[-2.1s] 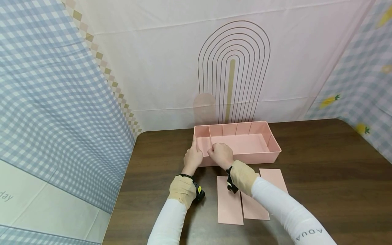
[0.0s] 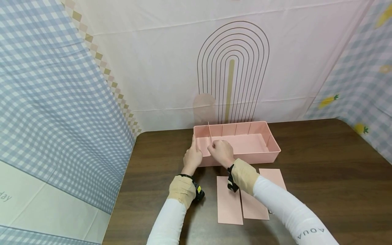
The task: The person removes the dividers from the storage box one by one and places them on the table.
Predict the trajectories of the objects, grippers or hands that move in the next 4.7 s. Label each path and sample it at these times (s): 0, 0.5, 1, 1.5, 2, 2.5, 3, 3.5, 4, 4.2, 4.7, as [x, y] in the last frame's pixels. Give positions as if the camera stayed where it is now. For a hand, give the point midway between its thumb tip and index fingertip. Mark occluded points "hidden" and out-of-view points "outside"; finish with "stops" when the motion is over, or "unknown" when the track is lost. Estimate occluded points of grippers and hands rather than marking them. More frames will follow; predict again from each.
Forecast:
pink plastic divider: [210, 137] [211, 136] [211, 135] [211, 134] [211, 134] [211, 133] [209, 131] [209, 130] [212, 129] [212, 130] [214, 133]
right hand: [215, 148] [215, 146] [215, 146] [215, 143] [216, 143] [216, 142] [216, 139] [216, 138] [220, 138] [222, 139] [225, 143]

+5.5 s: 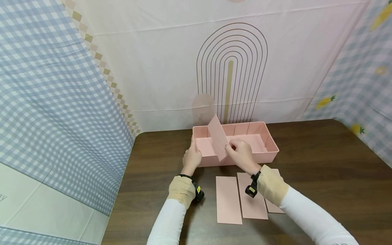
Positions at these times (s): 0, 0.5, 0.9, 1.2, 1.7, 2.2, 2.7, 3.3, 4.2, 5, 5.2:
pink plastic divider: [218, 137] [221, 141] [224, 144] [226, 145] [233, 149] [238, 151] [242, 153] [252, 154] [273, 154] [282, 155] [285, 155]
right hand: [231, 148] [234, 152] [238, 156] [240, 158] [246, 161] [252, 162] [257, 164] [267, 166] [287, 167] [296, 169] [299, 169]

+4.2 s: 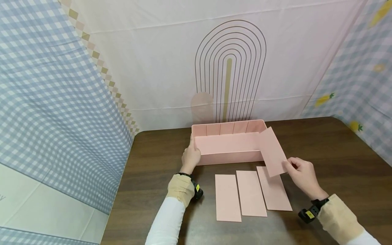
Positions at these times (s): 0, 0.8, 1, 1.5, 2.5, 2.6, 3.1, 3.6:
pink plastic divider: [272, 152] [281, 153] [284, 153] [290, 154] [294, 163] [294, 163] [295, 169] [296, 174]
right hand: [286, 164] [295, 166] [298, 166] [304, 168] [308, 175] [309, 176] [310, 180] [311, 185]

